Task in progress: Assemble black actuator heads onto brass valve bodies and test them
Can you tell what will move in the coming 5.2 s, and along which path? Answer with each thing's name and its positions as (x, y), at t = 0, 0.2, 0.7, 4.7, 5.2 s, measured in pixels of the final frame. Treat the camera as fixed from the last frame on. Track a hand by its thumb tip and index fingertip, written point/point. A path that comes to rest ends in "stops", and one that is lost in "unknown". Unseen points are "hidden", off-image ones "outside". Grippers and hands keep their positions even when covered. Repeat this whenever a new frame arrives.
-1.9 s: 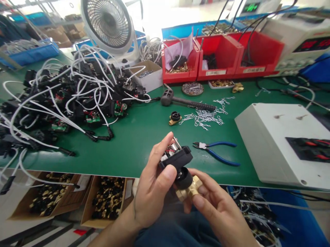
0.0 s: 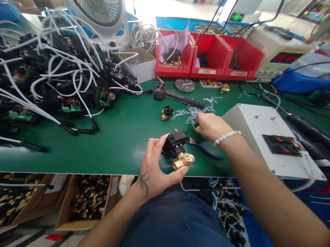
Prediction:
brass valve body with black collar: (183, 161) (183, 163) (185, 166) stops
blue-handled cutting pliers: (203, 146) (203, 146) hidden (238, 145) (299, 141)
small metal retaining pin: (196, 126) (201, 125) (183, 151) (179, 157) (180, 156)
right hand: (199, 128)/(196, 124) (201, 124)/(196, 118) (188, 148)/(185, 147) (229, 149)/(219, 139) (241, 136)/(233, 129)

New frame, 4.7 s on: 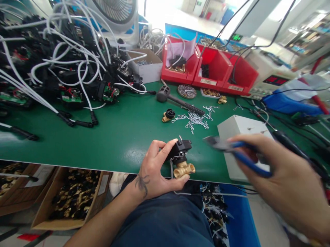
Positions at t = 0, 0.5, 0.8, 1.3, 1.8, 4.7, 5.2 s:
blue-handled cutting pliers: (235, 150) (288, 150) (312, 146) (201, 161) (202, 175) (238, 163) (301, 173)
small metal retaining pin: (179, 157) (179, 157) (179, 157) (180, 156) hidden (185, 161) (184, 161)
left hand: (184, 173)/(178, 139) (184, 172)/(178, 139) (184, 172)/(178, 139) (184, 173)/(178, 139) (188, 176)/(183, 156) (187, 174)/(179, 162) (186, 174)/(179, 162)
right hand: (226, 153)/(218, 144) (239, 142)/(232, 136) (246, 140)/(241, 133) (213, 159)/(204, 157) (192, 174)/(181, 159) (237, 160)/(229, 155) (245, 158)/(241, 152)

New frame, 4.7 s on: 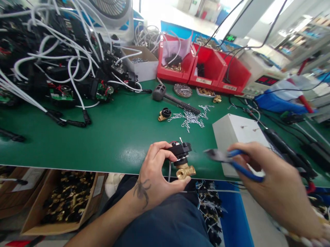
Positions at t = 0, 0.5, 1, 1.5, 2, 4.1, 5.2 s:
blue-handled cutting pliers: (232, 161) (291, 169) (251, 171) (220, 173) (201, 186) hidden (210, 164)
right hand: (231, 157)/(224, 153) (239, 156)/(235, 150) unknown

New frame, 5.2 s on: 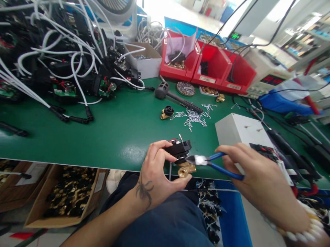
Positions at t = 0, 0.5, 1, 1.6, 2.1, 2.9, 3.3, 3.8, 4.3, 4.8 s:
black actuator head with grey cable: (179, 148) (179, 147) (178, 148) (178, 147) (178, 148) (177, 146) (197, 151) (190, 154) (202, 161) (205, 172)
brass valve body with black collar: (186, 169) (186, 168) (185, 169) (186, 167) (186, 170) (183, 165) (203, 177) (196, 181) (207, 195) hidden
blue-handled cutting pliers: (212, 163) (232, 164) (201, 161) (224, 163) (204, 164) (206, 149) (210, 150) (218, 153) stops
small metal retaining pin: hidden (181, 158) (181, 158) (180, 158) (180, 157) (178, 155) (184, 161) (194, 169) (201, 180) hidden
left hand: (184, 170)/(175, 161) (184, 169)/(175, 161) (184, 169)/(174, 161) (184, 169)/(174, 160) (183, 170)/(174, 161) (182, 168)/(173, 154) (206, 184)/(205, 160) (194, 153)/(188, 146) (195, 159)/(199, 156) (217, 200)/(200, 156)
right hand: (227, 158)/(215, 154) (230, 158)/(219, 152) (221, 161)/(209, 159) (227, 157)/(217, 154) (224, 161)/(210, 156) (199, 153)/(203, 146) (204, 159)/(196, 138) (255, 124)/(254, 118) (245, 122)/(244, 120) (249, 119)/(248, 120)

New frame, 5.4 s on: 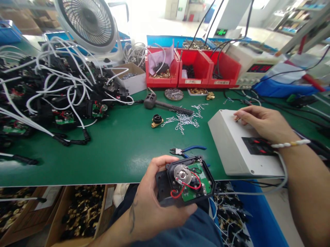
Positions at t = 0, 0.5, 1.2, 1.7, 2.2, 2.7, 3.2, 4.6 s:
black actuator head with grey cable: (185, 181) (187, 185) (180, 163) (180, 162) (178, 160) (178, 159) (179, 161) (170, 154)
brass valve body with black collar: hidden hidden (190, 192) (190, 193) (189, 190) (173, 189) (170, 189) (165, 183)
left hand: (194, 204)/(180, 162) (193, 206)/(182, 164) (172, 159)/(180, 156) (171, 159)/(182, 159) (171, 160)/(177, 153) (163, 155)/(177, 157) (158, 158)/(179, 159) (155, 156)/(170, 154)
right hand: (237, 114)/(234, 117) (237, 113)/(235, 117) (236, 109)/(236, 119) (237, 110)/(236, 119) (236, 110)/(236, 119) (239, 108)/(235, 118) (237, 110)/(235, 118) (232, 117)/(236, 119)

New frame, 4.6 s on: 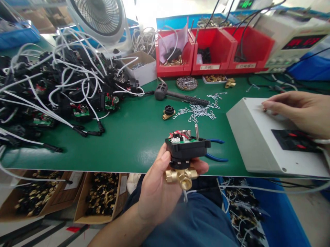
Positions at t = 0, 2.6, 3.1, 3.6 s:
black actuator head with grey cable: (186, 147) (184, 156) (182, 149) (182, 151)
brass valve body with black collar: (181, 176) hidden (193, 174) (194, 184)
left hand: (170, 148)/(186, 146) (202, 177)/(176, 133) (175, 143)/(177, 141) (175, 147)/(180, 145)

